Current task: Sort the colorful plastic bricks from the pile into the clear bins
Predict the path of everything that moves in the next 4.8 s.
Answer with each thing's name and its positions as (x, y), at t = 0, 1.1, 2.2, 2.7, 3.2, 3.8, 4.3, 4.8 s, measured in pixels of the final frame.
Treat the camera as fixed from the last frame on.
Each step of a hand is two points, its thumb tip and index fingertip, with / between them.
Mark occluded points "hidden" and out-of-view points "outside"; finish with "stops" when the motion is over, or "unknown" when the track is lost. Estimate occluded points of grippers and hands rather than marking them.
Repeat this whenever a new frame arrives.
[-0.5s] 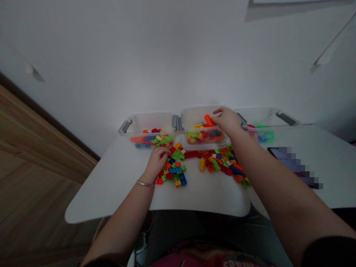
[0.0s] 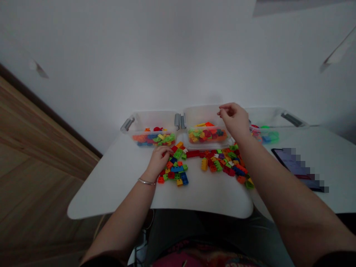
yellow brick: (205, 164) (204, 163) (227, 111) (212, 116) (214, 123) hidden hidden hidden
right hand: (221, 111)/(219, 109) (205, 167)/(200, 157) (223, 117)/(227, 110) (213, 120)/(214, 116) (217, 118)/(216, 113) (213, 132)/(212, 123) (197, 161)/(192, 153) (198, 158)/(196, 157)

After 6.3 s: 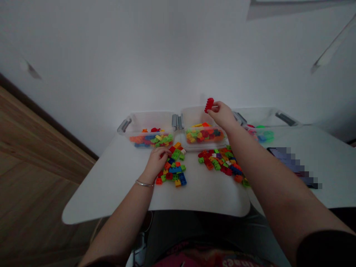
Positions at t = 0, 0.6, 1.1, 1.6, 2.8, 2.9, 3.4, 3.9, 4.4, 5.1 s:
long red brick: (209, 105) (199, 124) stops
small lime green brick: (182, 156) (182, 156) (182, 156) hidden (190, 161) (191, 161) (211, 131) (221, 106) (213, 123) hidden
right hand: (207, 111)/(209, 107) (207, 114)/(208, 109) (199, 145)/(194, 142) (188, 164)/(176, 159) (190, 164)/(188, 157) (191, 163)/(188, 157) (209, 134)/(210, 128) (219, 108)/(220, 103) (214, 119)/(213, 115) (204, 149)/(201, 146)

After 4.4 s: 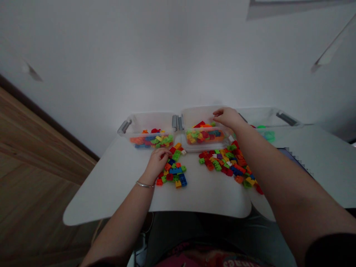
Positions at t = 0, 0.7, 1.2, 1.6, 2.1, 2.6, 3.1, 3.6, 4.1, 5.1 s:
small lime green brick: (202, 161) (202, 161) (202, 160) (200, 160) (208, 149) (228, 107) (196, 121) hidden hidden hidden
larger lime green brick: (176, 155) (176, 155) (176, 155) (176, 155) (176, 155) (176, 155) (176, 155) (176, 155) (176, 155) (183, 158)
right hand: (214, 119)/(213, 116) (204, 149)/(202, 147) (202, 162)/(200, 157) (201, 163)/(197, 159) (207, 153)/(206, 147) (224, 109)/(229, 103) (195, 122)/(196, 119) (197, 120)/(197, 119) (187, 149)/(179, 145) (184, 160)/(181, 155)

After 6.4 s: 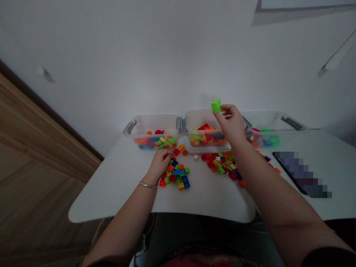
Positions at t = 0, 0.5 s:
larger lime green brick: (216, 106) (203, 120)
right hand: (216, 112)/(219, 108) (205, 124)/(209, 123)

